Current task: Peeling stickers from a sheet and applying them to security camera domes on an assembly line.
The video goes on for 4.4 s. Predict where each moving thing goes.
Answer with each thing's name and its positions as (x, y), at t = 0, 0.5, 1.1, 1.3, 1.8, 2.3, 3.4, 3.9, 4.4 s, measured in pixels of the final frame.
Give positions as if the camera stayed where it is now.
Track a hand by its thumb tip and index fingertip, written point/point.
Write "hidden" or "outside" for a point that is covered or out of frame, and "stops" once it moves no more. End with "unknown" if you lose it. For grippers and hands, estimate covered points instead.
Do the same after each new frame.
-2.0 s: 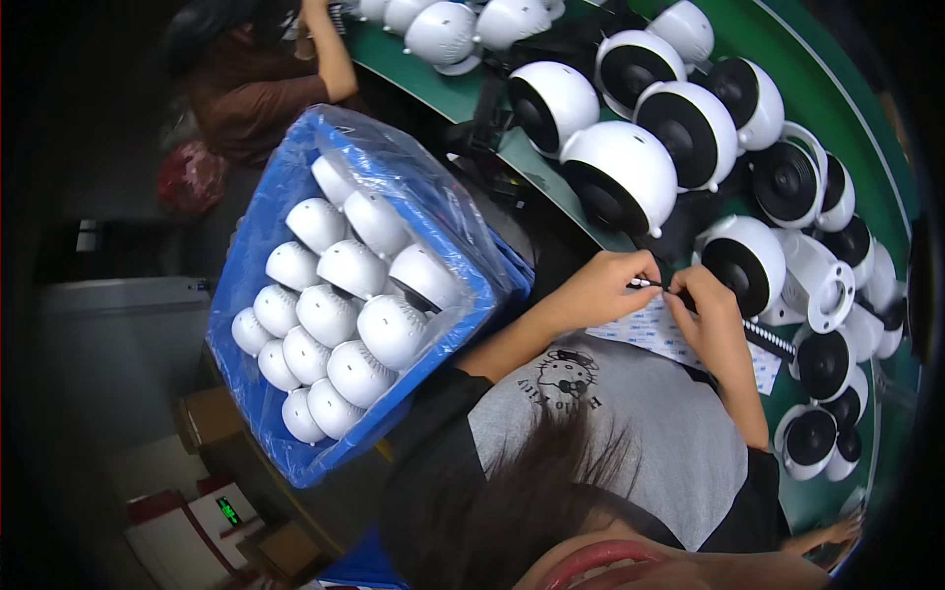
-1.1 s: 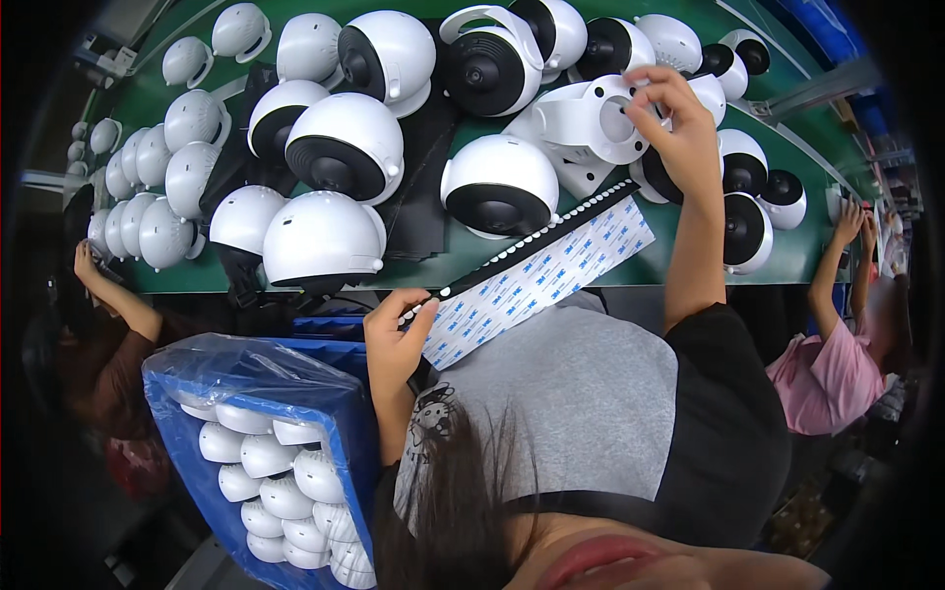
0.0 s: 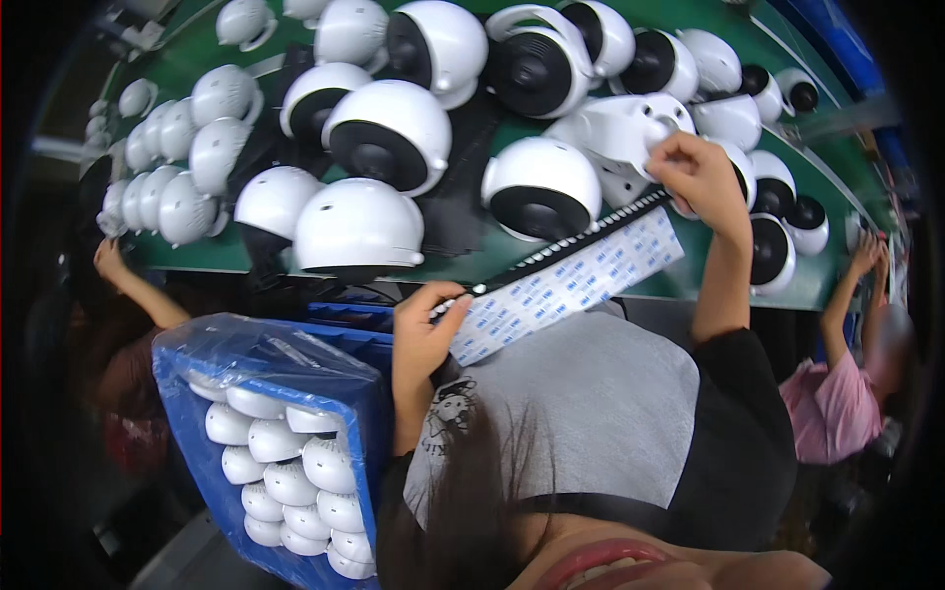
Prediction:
sticker sheet with black pads: (564, 280) (539, 292) (538, 289) (535, 281) (539, 278) (535, 278) (513, 272) (528, 281) (540, 283)
white dome camera: (623, 130) (623, 130) (623, 130) (628, 157) (667, 22) outside outside hidden hidden
white dome camera: hidden (166, 107) (166, 107) (166, 107) (166, 107) (166, 107) (166, 107) outside (709, 75)
left hand: (465, 300)/(459, 294) (471, 287)/(467, 276) (469, 273)/(464, 263) (469, 268)/(464, 256) (469, 273)/(464, 261) (471, 289)/(464, 276) (467, 277)/(469, 263) (472, 270)/(459, 256) (460, 285)/(452, 275)
right hand: (654, 173)/(658, 169) (665, 171)/(670, 158) (667, 98)/(670, 91) (647, 143)/(658, 159) (761, 75)/(716, 47) (560, 0)/outside (537, 3)/outside outside (842, 112)/(787, 82)

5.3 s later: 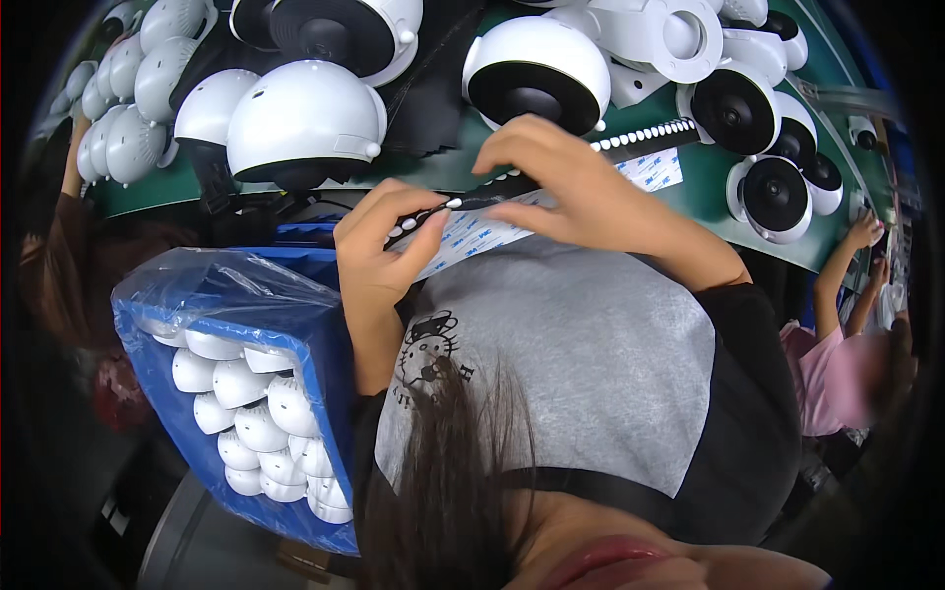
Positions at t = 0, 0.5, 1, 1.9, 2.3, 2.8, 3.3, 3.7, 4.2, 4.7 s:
sticker sheet with black pads: (524, 214) (517, 211) (579, 184) (562, 183) (560, 182) (548, 189) (545, 186) (562, 186) (560, 186) (546, 185)
white dome camera: hidden hidden hidden hidden hidden outside outside outside (843, 118) (824, 115)
left hand: (440, 215)/(434, 197) (451, 219)/(445, 200) (442, 216)/(434, 202) (433, 219)/(424, 204) (435, 218)/(426, 203) (441, 209)/(434, 197) (443, 193)/(435, 180) (431, 210)/(425, 197) (422, 205)/(415, 196) (452, 202)/(444, 189)
right hand: (511, 201)/(500, 160) (502, 214)/(491, 173) (492, 208)/(496, 192) (698, 17)/(697, 16) (696, 18)/(699, 11) (696, 14)/outside unknown

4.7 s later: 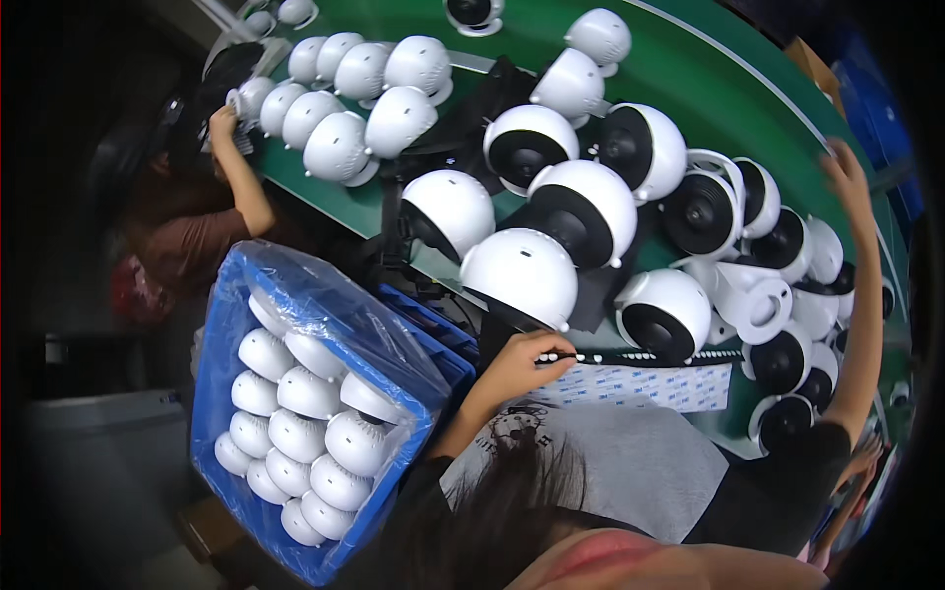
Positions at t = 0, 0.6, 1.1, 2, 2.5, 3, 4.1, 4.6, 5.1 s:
sticker sheet with black pads: (635, 381) (620, 374) (633, 383) (620, 398) (657, 396) (637, 399) (639, 389) (642, 390) (633, 401)
white dome camera: (598, 38) (631, 48) (717, 147) (802, 469) (802, 469) (802, 469) hidden hidden hidden
left hand: (569, 365)/(567, 353) (567, 360)/(569, 347) (542, 361)/(541, 349) (566, 388)/(567, 376) (566, 389)/(565, 378) (573, 386)/(571, 376) (550, 376)/(548, 367) (562, 381)/(559, 367) (572, 389)/(569, 374)
right hand: (830, 162)/(826, 143) (626, 37)/(641, 11) unknown

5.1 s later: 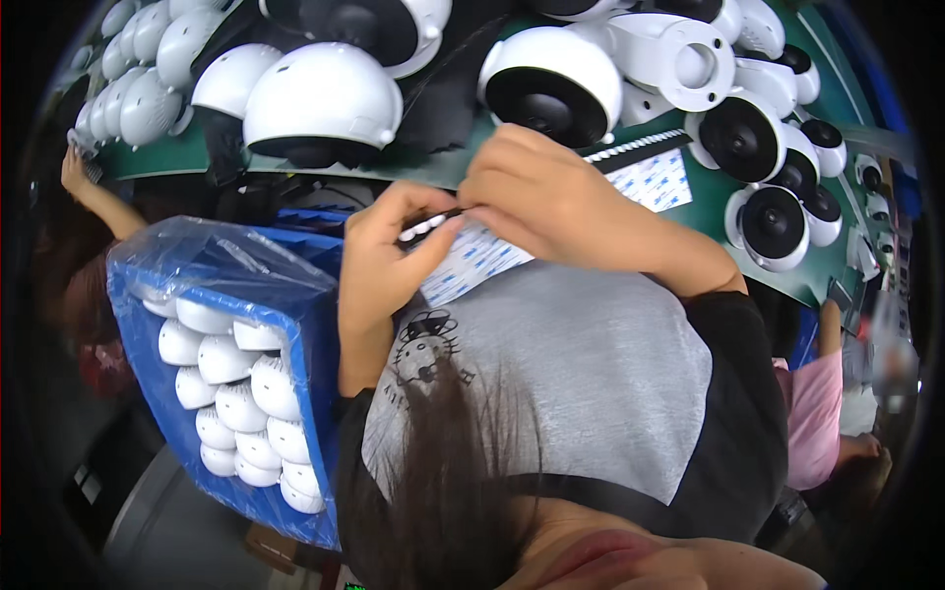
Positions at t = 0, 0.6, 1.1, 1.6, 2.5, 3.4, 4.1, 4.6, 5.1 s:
sticker sheet with black pads: (546, 214) (554, 207) (552, 206) (551, 206) (548, 205) (529, 233) (561, 209) stops
left hand: (457, 224)/(444, 206) (435, 215)/(428, 199) (436, 220)/(426, 204) unknown
right hand: (489, 213)/(483, 190) (689, 35)/(695, 32) (695, 41)/(697, 44) (696, 42)/(698, 46) (694, 44)/(701, 39) (529, 206)/(529, 189) (680, 100)/(680, 96) stops

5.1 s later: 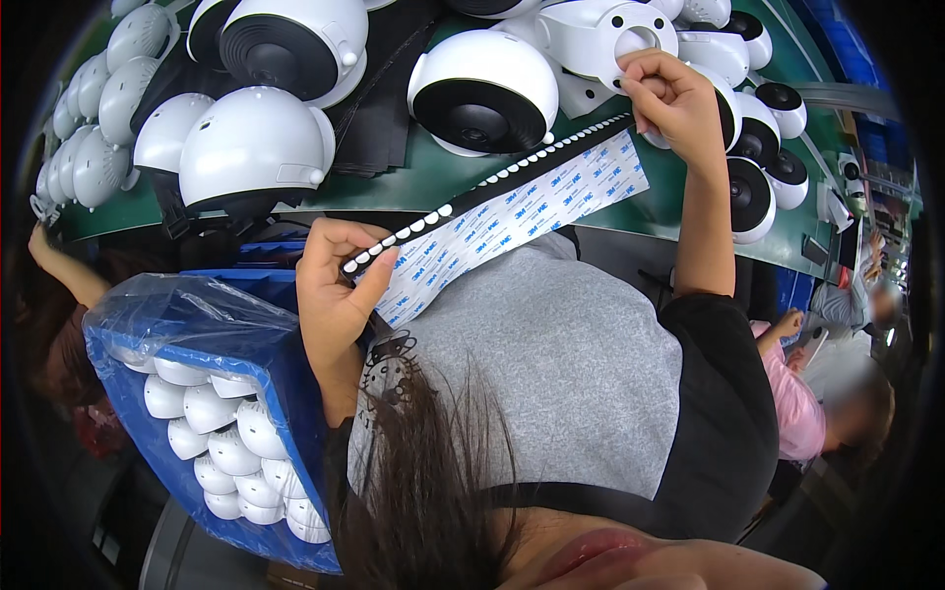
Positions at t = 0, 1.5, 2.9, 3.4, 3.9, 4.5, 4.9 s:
sticker sheet with black pads: (505, 215) (506, 212) (507, 222) (505, 213) (507, 202) stops
white dome camera: (608, 41) (608, 41) (608, 41) (608, 41) (627, 49) outside hidden
white dome camera: (704, 10) (704, 10) (704, 10) (704, 10) (704, 10) outside outside
left hand: (391, 252)/(366, 241) (391, 252)/(367, 239) (389, 261)/(364, 248) (379, 252)/(360, 237) (376, 237)/(366, 225) (395, 227)/(378, 219) (404, 229)/(398, 211)
right hand: (625, 84)/(622, 77) (629, 83)/(629, 80) (621, 92)/(622, 84) (650, 44)/(643, 24) (680, 104)/(665, 95) outside outside

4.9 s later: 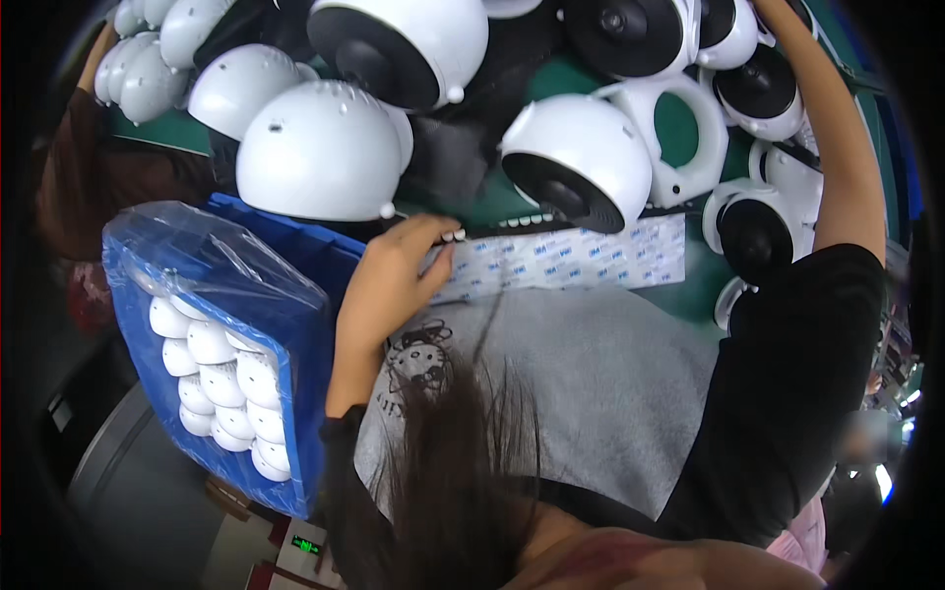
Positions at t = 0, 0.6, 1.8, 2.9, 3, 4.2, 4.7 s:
sticker sheet with black pads: (561, 254) (566, 269) (559, 302) (587, 269) (587, 269) (575, 258) (566, 256)
white dome camera: (778, 68) (854, 199) (705, 151) stops
left hand: (453, 251)/(452, 230) (485, 270)/(476, 245) (543, 284)/(522, 269) (513, 256)/(493, 232) (512, 256)/(493, 231) (488, 248)/(467, 228) (481, 249)/(459, 238)
right hand: outside (898, 255)/(874, 241) (569, 284)/(578, 272) (761, 164)/(769, 160) (762, 164)/(770, 160) (793, 137)/(787, 131) outside

